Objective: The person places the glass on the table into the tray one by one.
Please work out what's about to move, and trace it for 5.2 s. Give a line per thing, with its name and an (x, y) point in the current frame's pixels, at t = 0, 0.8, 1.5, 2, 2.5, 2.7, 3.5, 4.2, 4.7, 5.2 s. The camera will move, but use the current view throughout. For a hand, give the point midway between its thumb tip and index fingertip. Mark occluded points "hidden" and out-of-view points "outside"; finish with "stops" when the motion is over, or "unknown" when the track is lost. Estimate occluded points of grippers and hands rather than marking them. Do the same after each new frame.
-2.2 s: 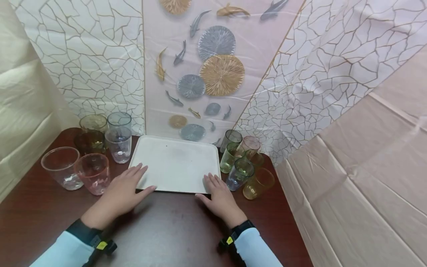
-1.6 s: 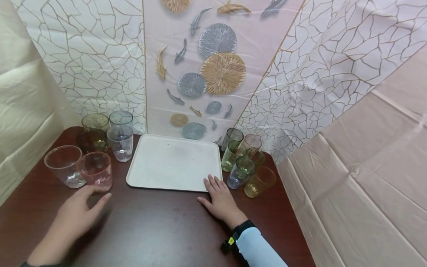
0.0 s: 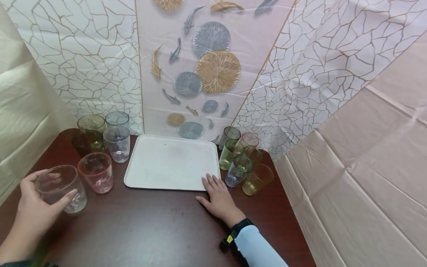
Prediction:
clear glass: (63, 190) (124, 189) (149, 149) (149, 136) (148, 134) stops
left hand: (70, 179) (131, 183) (153, 140) (154, 128) (151, 124) (151, 125) (152, 157) (97, 187) (97, 167) (103, 169)

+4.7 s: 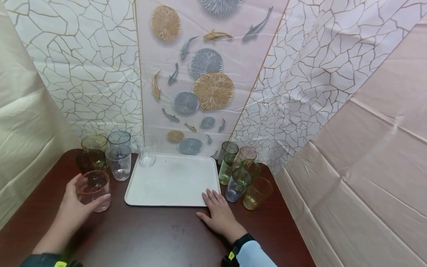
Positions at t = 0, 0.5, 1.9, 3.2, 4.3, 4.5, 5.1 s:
pink glass: (95, 191) (95, 191) (143, 164) stops
smoky gray glass: (92, 163) (92, 163) (92, 163) (92, 163) (89, 171) (88, 170) (98, 184)
left hand: (99, 184) (105, 185) (149, 160) (143, 166) (95, 166) (94, 167) (105, 174)

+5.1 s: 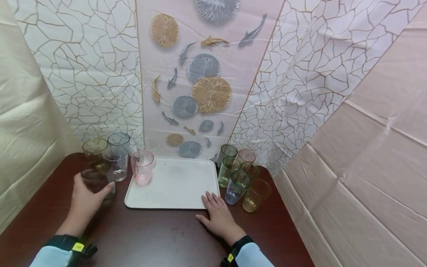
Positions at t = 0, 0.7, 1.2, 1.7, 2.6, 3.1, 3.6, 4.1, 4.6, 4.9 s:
smoky gray glass: (99, 184) (133, 182) (136, 184) stops
left hand: (106, 175) (138, 178) (141, 182) (142, 183) (143, 192) stops

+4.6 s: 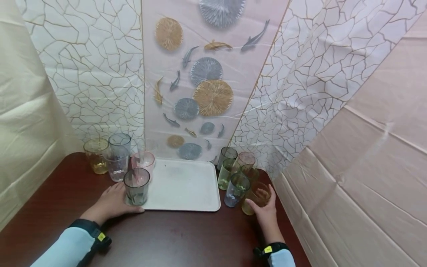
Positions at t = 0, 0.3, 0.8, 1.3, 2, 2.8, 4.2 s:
yellow glass: (256, 199) (257, 199) (252, 206) (208, 190) (173, 159) (167, 155) (164, 153)
right hand: (262, 190) (259, 191) (254, 197) (211, 184) (177, 151) (172, 148) (198, 193)

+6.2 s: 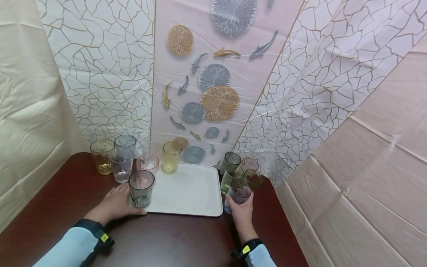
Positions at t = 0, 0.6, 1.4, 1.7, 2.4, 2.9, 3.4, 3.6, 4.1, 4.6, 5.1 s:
blue glass: (238, 196) (204, 181) (170, 170) stops
right hand: (240, 189) (207, 174) (173, 164) (172, 166) (172, 168) (191, 175) (246, 195) (257, 191) (255, 181) (253, 181) (253, 183)

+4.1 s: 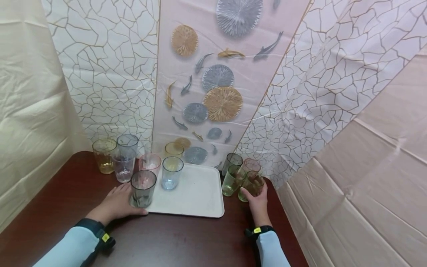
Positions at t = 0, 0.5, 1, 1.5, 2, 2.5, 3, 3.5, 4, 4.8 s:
green glass: (251, 186) (252, 188) (253, 191) (234, 191) (200, 188) (172, 189) (169, 192) stops
right hand: (257, 182) (255, 182) (255, 185) (236, 185) (202, 183) (173, 183) (171, 186) (171, 186) (186, 191) (241, 176)

